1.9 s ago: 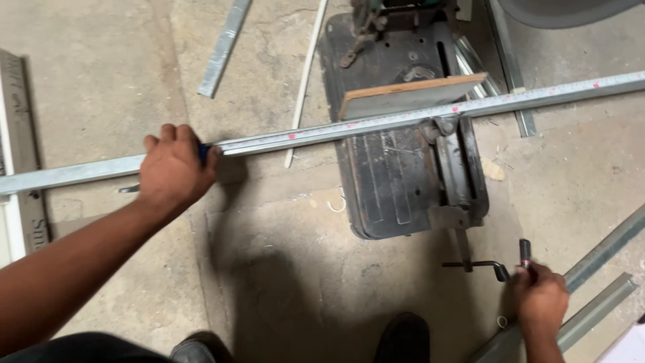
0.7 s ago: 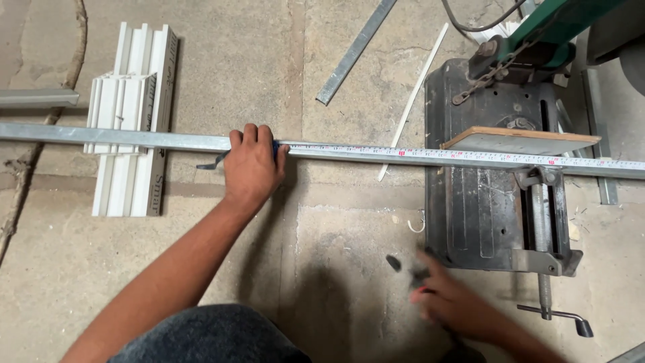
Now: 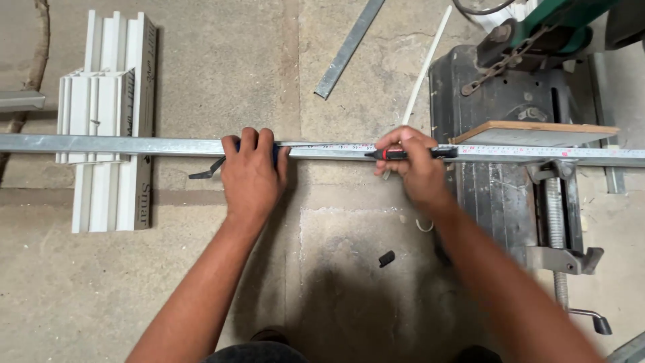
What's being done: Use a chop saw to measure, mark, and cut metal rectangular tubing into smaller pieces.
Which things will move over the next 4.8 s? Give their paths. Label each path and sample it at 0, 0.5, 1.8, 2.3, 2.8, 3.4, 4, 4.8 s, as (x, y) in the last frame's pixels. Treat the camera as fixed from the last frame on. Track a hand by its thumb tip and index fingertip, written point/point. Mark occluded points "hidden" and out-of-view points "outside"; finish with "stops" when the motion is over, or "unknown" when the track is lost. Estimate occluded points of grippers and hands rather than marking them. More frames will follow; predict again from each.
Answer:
blue tape measure: (273, 154) (275, 154) (294, 157) (298, 203) (317, 238) (340, 277) stops
black marker pen: (411, 154) (397, 163) (400, 202) (456, 195) (460, 224) (413, 214) (382, 199) (329, 237)
black marker cap: (386, 259) (386, 259) (386, 259) (386, 259) (377, 235) (368, 209) (348, 202) (303, 228)
long rectangular metal tube: (302, 151) (302, 151) (302, 151) (302, 151) (302, 151) (302, 151) (302, 151) (346, 148)
left hand: (284, 149)/(268, 141) (287, 149)/(271, 142) (313, 159)/(293, 149) (330, 219)/(299, 189) (378, 262)/(398, 249) (366, 209)/(367, 201) (387, 204)/(377, 184) (293, 152)/(283, 147)
right hand: (398, 138)/(378, 147) (366, 157)/(372, 155) (385, 202)/(387, 198) (428, 195)/(429, 188) (442, 214)/(438, 213) (398, 212)/(396, 210) (426, 189)/(410, 198) outside

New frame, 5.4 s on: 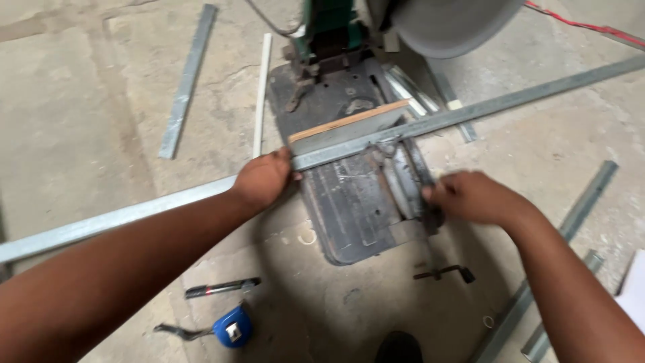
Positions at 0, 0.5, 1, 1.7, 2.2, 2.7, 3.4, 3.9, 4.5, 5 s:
long rectangular metal tube: (217, 189) (257, 175) (290, 159) (228, 201) (198, 201) (204, 180) (207, 173) (214, 168) (213, 169) (207, 172)
green chop saw with black handle: (348, 20) (348, 20) (348, 20) hidden hidden (364, 33) (337, 17) (353, 8) (357, 5) (350, 5)
left hand: (298, 177)/(277, 164) (307, 172)/(288, 162) (319, 171)/(294, 168) (316, 192)/(294, 188) (305, 188)/(284, 185) (307, 182)/(288, 181) (311, 179)/(289, 179) stops
right hand: (426, 193)/(444, 204) (433, 114)/(427, 119) (442, 110)/(436, 111) unknown

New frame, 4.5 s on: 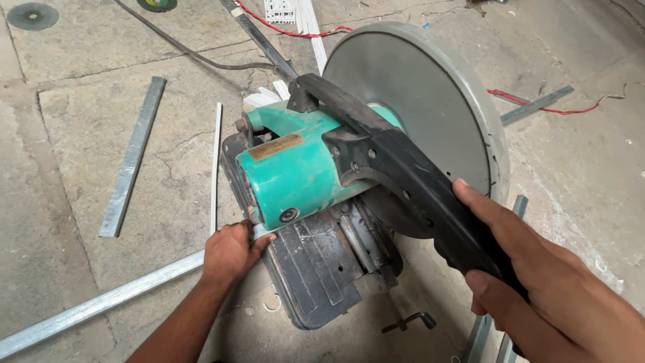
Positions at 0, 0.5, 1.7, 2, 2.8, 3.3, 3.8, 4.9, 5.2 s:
green chop saw with black handle: (338, 159) (335, 160) (341, 146) (340, 143) (343, 158) (345, 162) (341, 161) stops
left hand: (274, 237)/(249, 240) (275, 238)/(248, 242) (275, 236)/(248, 237) (275, 235)/(248, 235) (276, 239)/(246, 225) (276, 237)/(248, 221) (276, 235)/(252, 221) (275, 230)/(253, 215) (273, 226)/(253, 209)
right hand: (476, 281)/(471, 204) (478, 282)/(474, 203) (467, 234)/(427, 157) (465, 235)/(418, 159) (465, 269)/(440, 209) (464, 285)/(438, 209) (451, 279)/(429, 203) (437, 285)/(429, 209) (429, 285)/(426, 204)

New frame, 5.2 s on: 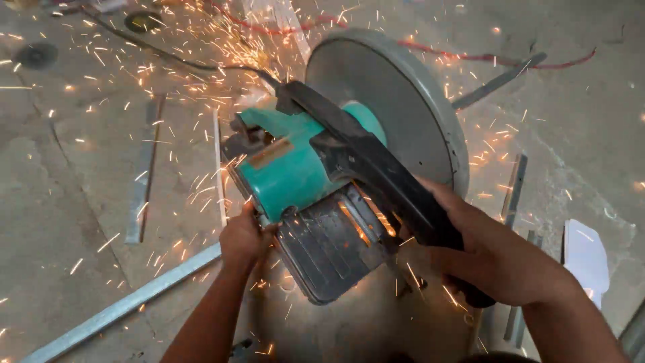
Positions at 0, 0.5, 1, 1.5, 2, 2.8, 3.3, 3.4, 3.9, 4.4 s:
black marker pen: (240, 348) (240, 348) (240, 348) hidden hidden hidden (338, 352) outside outside outside
long rectangular metal tube: (197, 262) (196, 265) (195, 267) (236, 234) (271, 232) (305, 257) stops
shorter rectangular metal tube piece: hidden (448, 111) (448, 111) (448, 111) (457, 129) (472, 285) (526, 247) (526, 247) (526, 247) (510, 231)
green chop saw with black handle: (328, 159) (309, 99) (281, 11) (338, 102) stops
left hand: (277, 227)/(256, 213) (281, 221)/(250, 202) (278, 225)/(249, 208) (276, 229)/(252, 215) (283, 235)/(260, 228) (223, 337)/(190, 309) (311, 347)/(314, 359) outside outside (444, 318)/(426, 303)

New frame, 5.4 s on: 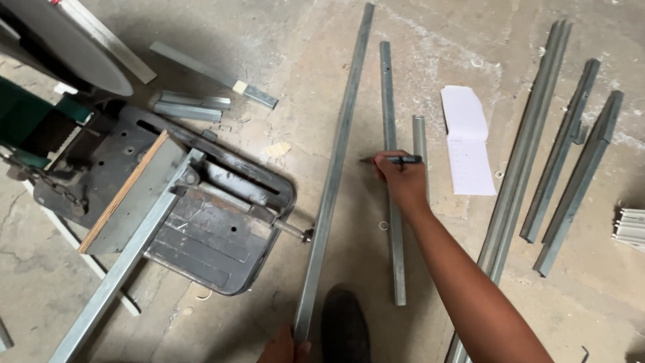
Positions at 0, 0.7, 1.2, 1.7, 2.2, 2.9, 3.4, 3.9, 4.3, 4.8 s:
black marker pen: (393, 159) (381, 161) (455, 184) (465, 215) (403, 246) (384, 276) (343, 237) (307, 202) (319, 207) (343, 241)
black marker cap: hidden hidden hidden hidden (363, 282) (342, 295) (330, 301) (318, 301) (306, 301) (317, 290)
shorter rectangular metal tube piece: (337, 166) (338, 169) (378, 170) (382, 179) stops
left hand: (305, 345)/(292, 329) (311, 349)/(295, 331) (391, 296)/(377, 290) (400, 280)/(371, 263) (339, 244)/(364, 215) (348, 263)/(351, 272) (310, 259)/(333, 251) (306, 275)/(323, 261) (289, 268)/(313, 253) (276, 251)/(321, 225)
right hand: (379, 157)/(377, 160) (367, 159)/(366, 164) (443, 178)/(439, 176) (450, 210)/(445, 208) (388, 252)/(381, 262) (384, 286)/(394, 288) (370, 274)/(367, 266) (306, 199)/(334, 215) (314, 202)/(322, 217) (342, 244)/(340, 238)

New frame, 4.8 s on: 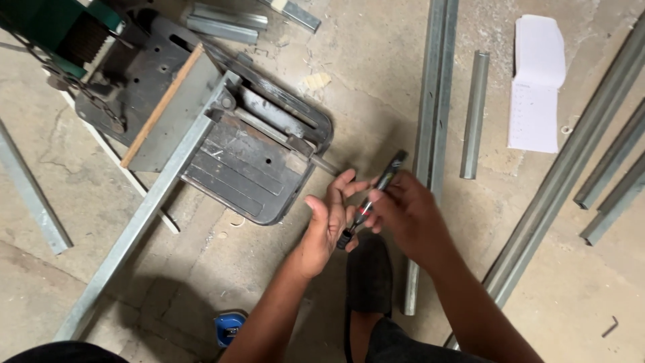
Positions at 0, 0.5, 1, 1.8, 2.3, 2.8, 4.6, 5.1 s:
black marker pen: (378, 192) (369, 208) (403, 246) (463, 244) (448, 219) (430, 229) hidden (310, 250)
black marker cap: (344, 240) (347, 245) (362, 238) (379, 229) (390, 233) (390, 239) hidden hidden
shorter rectangular metal tube piece: (426, 121) (426, 121) (426, 121) (426, 121) (426, 121) (426, 121) hidden (413, 56)
left hand: (303, 198)/(351, 170) (314, 201)/(355, 174) (357, 197)/(360, 204) (385, 235)/(383, 226) (394, 242)/(399, 220) (407, 247)/(402, 232) unknown
right hand: (375, 194)/(372, 187) (363, 216)/(364, 196) (411, 191)/(407, 184) (465, 240)/(452, 244) (442, 223)/(434, 217) (422, 231)/(418, 228) outside (495, 186)/(481, 174)

